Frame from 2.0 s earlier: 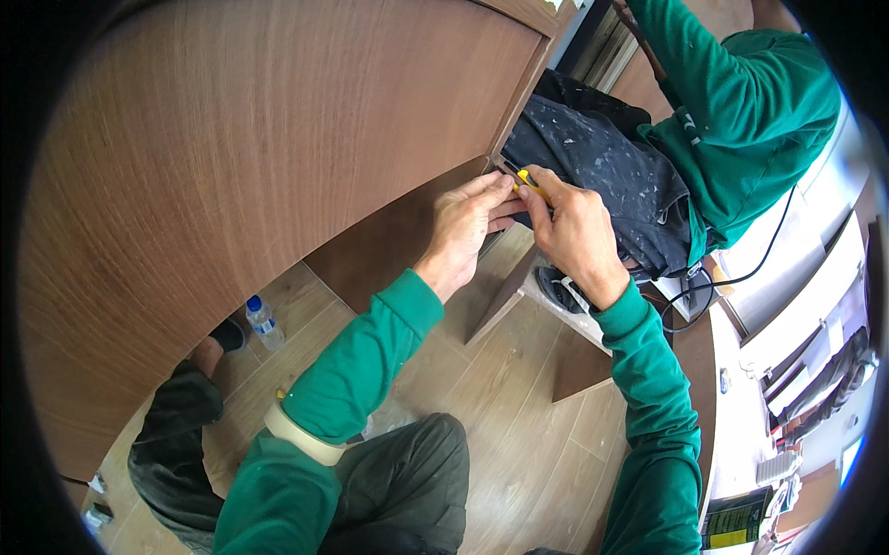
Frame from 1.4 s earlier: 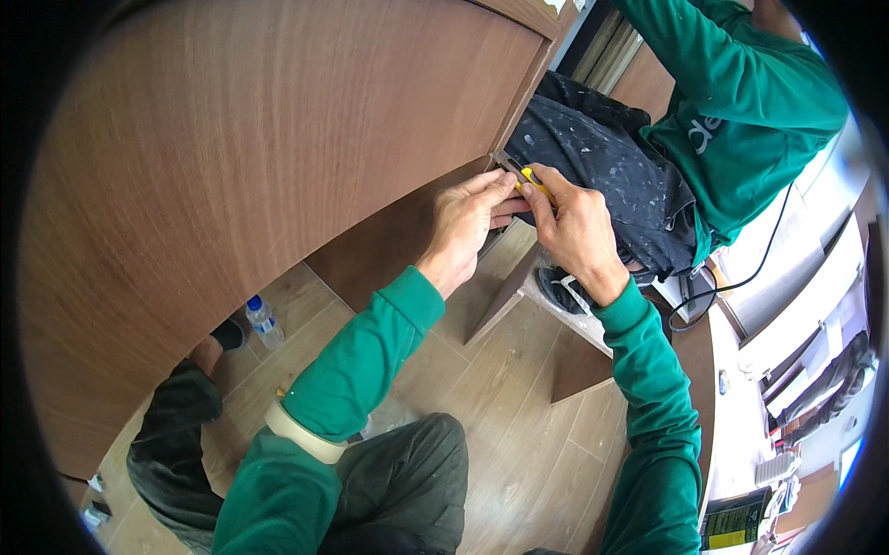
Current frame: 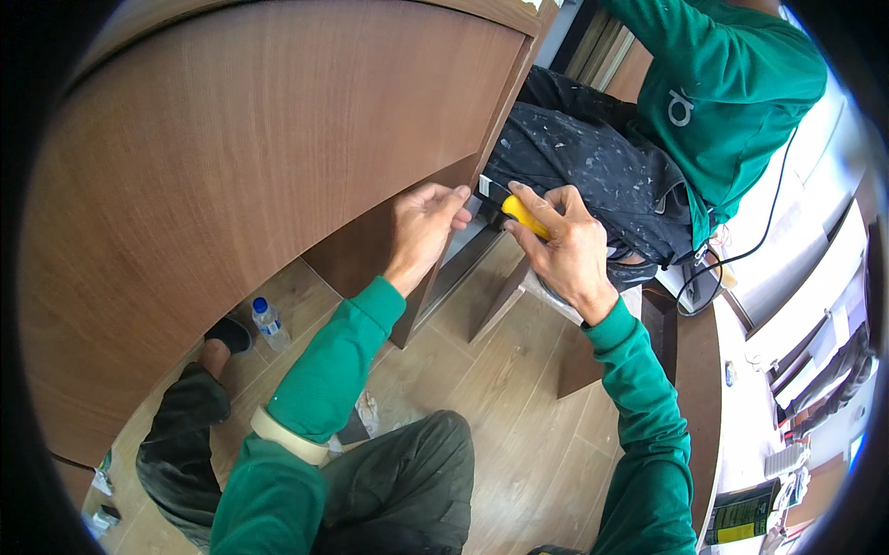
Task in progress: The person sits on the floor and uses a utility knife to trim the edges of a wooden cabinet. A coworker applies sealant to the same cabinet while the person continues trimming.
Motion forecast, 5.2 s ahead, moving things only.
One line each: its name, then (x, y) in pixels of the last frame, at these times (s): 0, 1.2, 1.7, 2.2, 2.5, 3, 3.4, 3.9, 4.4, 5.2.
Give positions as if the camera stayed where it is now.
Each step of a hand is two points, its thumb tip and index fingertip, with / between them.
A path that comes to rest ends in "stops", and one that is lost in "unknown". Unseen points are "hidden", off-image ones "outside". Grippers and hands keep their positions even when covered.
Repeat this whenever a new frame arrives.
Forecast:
left hand: (465, 184)/(466, 202) (476, 189)/(480, 198) (480, 193)/(485, 200) (489, 187)/(494, 190) (483, 198)/(491, 202) (485, 195)/(491, 195) (488, 189)/(492, 191) (472, 217)/(477, 219) (490, 184)/(498, 192) (493, 181)/(500, 187)
right hand: (517, 225)/(518, 184) (510, 217)/(501, 179) (513, 220)/(503, 188) (521, 214)/(512, 178) (517, 224)/(506, 190) (516, 223)/(508, 188) (520, 217)/(510, 180) (520, 232)/(515, 197) (516, 217)/(510, 180) (522, 216)/(517, 177)

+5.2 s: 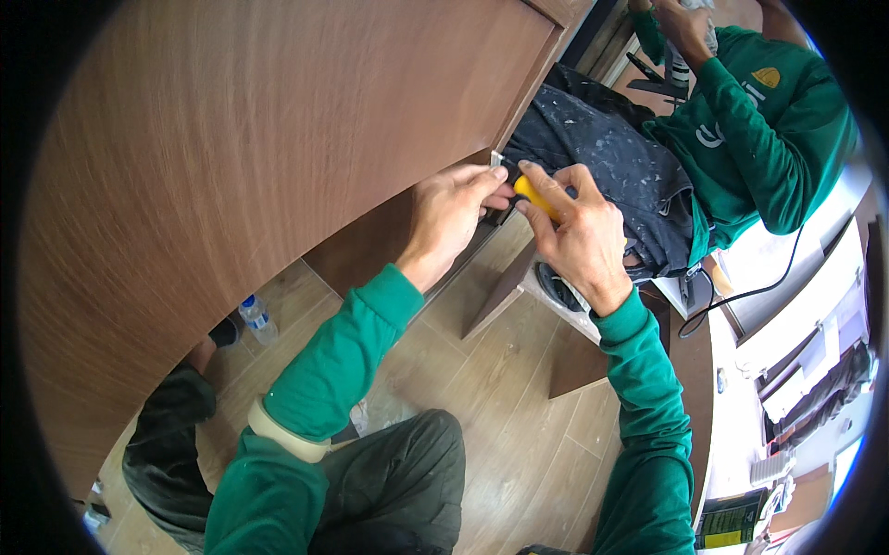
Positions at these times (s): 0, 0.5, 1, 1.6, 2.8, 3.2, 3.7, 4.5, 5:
yellow utility knife: (542, 198) (538, 202) (541, 201) (546, 190) (531, 170) (530, 170) (583, 164) (586, 135) (611, 121)
left hand: (499, 171)/(505, 179) (498, 175)/(502, 184) (501, 175)/(505, 184) (500, 168)/(504, 177) (473, 197)/(465, 211) (471, 197)/(465, 212) (284, 342)/(275, 336) (183, 360)/(167, 353) (192, 364)/(175, 353)
right hand: (527, 210)/(525, 168) (527, 213)/(522, 171) (532, 211)/(525, 172) (539, 200)/(534, 161) (514, 175)/(515, 152) (511, 181)/(512, 156) (565, 108)/(567, 120) (585, 97)/(580, 80) (559, 93)/(571, 61)

